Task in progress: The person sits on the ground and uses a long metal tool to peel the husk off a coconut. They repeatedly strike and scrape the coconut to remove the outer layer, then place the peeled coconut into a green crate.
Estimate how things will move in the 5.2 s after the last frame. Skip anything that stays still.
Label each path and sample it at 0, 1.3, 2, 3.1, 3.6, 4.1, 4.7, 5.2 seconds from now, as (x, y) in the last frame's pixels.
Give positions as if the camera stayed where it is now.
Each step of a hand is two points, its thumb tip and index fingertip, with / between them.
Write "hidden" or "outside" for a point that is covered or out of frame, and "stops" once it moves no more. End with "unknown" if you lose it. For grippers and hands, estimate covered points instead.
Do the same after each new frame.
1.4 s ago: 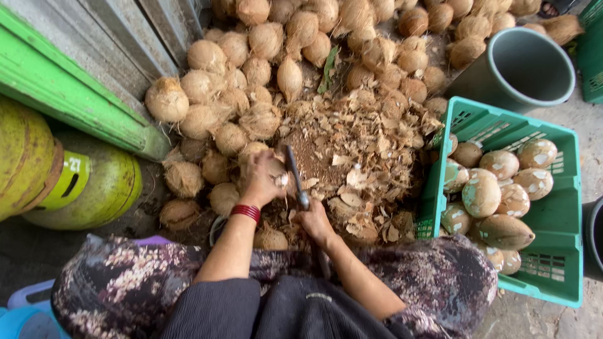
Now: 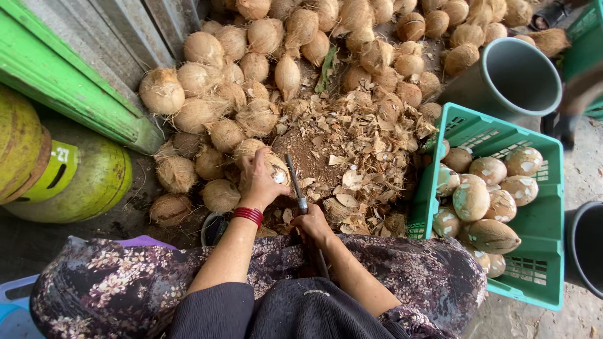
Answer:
left hand: (286, 192)/(265, 149) (287, 173)/(269, 146) (289, 195)/(270, 154) (293, 191)/(274, 151) (287, 192)/(268, 151) (285, 191)/(264, 154) (283, 193)/(260, 151) (289, 191)/(272, 152)
right hand: (294, 221)/(298, 219) (295, 218)/(296, 212) (294, 207)/(298, 207) (298, 220)/(303, 217) (300, 216)/(305, 214) (298, 218)/(299, 215) (291, 220)/(292, 217) (298, 211)/(303, 214)

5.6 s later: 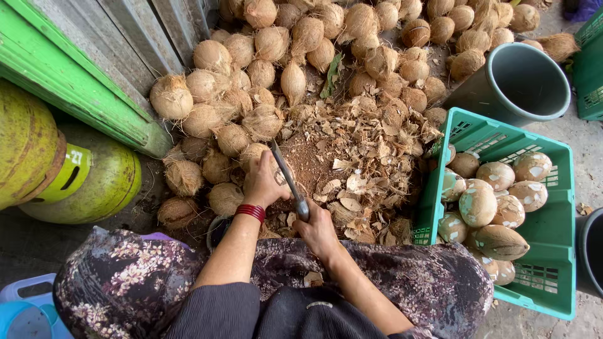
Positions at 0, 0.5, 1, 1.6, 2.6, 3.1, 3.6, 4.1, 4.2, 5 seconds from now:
long metal machete: (300, 202) (302, 204) (301, 202) (307, 202) (307, 202) (309, 202) (308, 199) (317, 191) stops
left hand: (289, 191)/(271, 151) (290, 197)/(269, 155) (287, 199)/(273, 155) (295, 201)/(273, 150) (287, 197)/(271, 156) (290, 197)/(279, 153) (289, 194)/(278, 156) (283, 196)/(268, 155) (286, 195)/(270, 156) (292, 190)/(279, 153)
right hand: (304, 222)/(300, 215) (304, 223)/(299, 215) (300, 223)/(297, 205) (303, 227)/(306, 223) (302, 226)/(306, 222) (305, 225)/(307, 222) (301, 220)/(305, 216) (306, 210)/(312, 209) (306, 208)/(312, 208) (310, 213)/(316, 212)

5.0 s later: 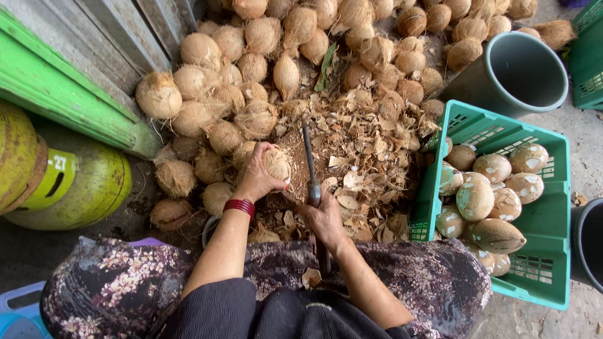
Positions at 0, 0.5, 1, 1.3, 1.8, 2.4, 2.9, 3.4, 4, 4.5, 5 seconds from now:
long metal machete: (314, 188) (312, 184) (303, 197) (302, 198) (296, 196) (309, 195) (299, 201) (304, 195) (304, 195) stops
left hand: (287, 186)/(273, 149) (285, 189)/(268, 148) (281, 184)/(261, 150) (285, 187)/(270, 148) (284, 187)/(274, 151) (286, 188)/(271, 148) (286, 190)/(272, 152) (294, 189)/(270, 153) (282, 185)/(263, 155) (279, 183)/(266, 150) (281, 194)/(257, 151)
right hand: (306, 209)/(312, 208) (303, 204)/(307, 203) (296, 218)/(298, 216) (298, 211)/(301, 212) (297, 216)/(295, 211) (300, 213)/(299, 211) (294, 218)/(295, 213) (292, 217)/(298, 212) (296, 219)/(299, 214) (295, 217)/(297, 214) (296, 222)/(300, 216)

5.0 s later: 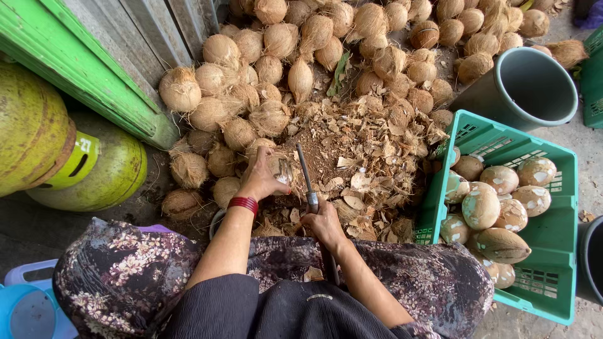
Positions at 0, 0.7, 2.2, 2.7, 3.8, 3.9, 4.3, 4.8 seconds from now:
partly peeled coconut: (278, 170) (277, 166) (270, 161) (276, 157) (272, 165) (270, 168) (274, 159) (271, 166)
left hand: (291, 190)/(269, 148) (292, 189)/(274, 148) (285, 183)/(261, 147) (290, 179)/(265, 144) (282, 184)/(264, 148) (284, 180)/(266, 145) (282, 181)/(267, 142) (282, 189)/(268, 147)
right hand: (305, 218)/(309, 213) (303, 218)/(307, 215) (294, 217)/(296, 210) (283, 211)/(289, 206) (296, 213)/(297, 209) (296, 213)/(298, 212) (298, 204)/(300, 201) (292, 215)/(293, 210)

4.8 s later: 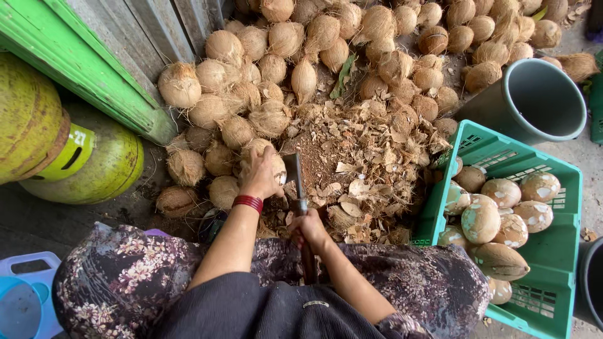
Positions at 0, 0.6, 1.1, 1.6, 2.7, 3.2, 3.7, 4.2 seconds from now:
partly peeled coconut: (272, 170) (284, 159) (271, 163) (278, 168) (284, 171) (283, 173) (282, 173) (279, 164)
long metal machete: (301, 202) (316, 191) (315, 196) (302, 193) (308, 193) stops
left hand: (282, 195)/(270, 152) (292, 180)/(284, 140) (288, 183)/(260, 138) (286, 186)/(275, 147) (286, 186)/(285, 156) (282, 184)/(287, 156) (291, 190)/(283, 156) (293, 183)/(270, 150)
right hand: (291, 223)/(292, 218) (304, 209)/(311, 210) (307, 213)/(310, 211) (300, 215)/(301, 211) (304, 217)/(307, 212) stops

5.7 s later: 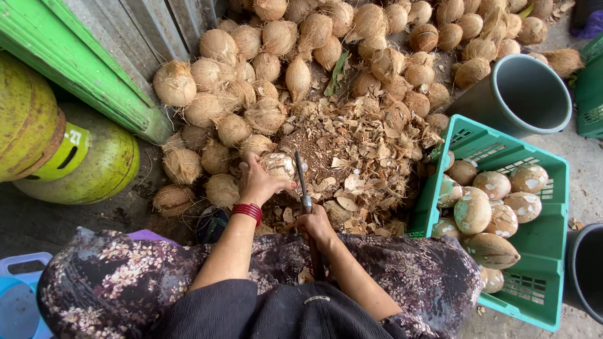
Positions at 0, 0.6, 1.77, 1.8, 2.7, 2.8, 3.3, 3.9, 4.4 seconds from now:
left hand: (292, 187)/(257, 158) (287, 189)/(273, 154) (281, 187)/(265, 157) (281, 189)/(264, 159) (281, 182)/(278, 154) (280, 183)/(274, 154) (296, 187)/(279, 150) (292, 184)/(276, 154) (290, 191)/(268, 157)
right hand: (297, 223)/(301, 219) (298, 213)/(299, 212) (298, 217)/(301, 212) (298, 218)/(302, 212) (299, 207)/(303, 206) (297, 215)/(300, 210) (307, 210)/(307, 207) (299, 208)/(304, 206) (297, 225)/(303, 222)

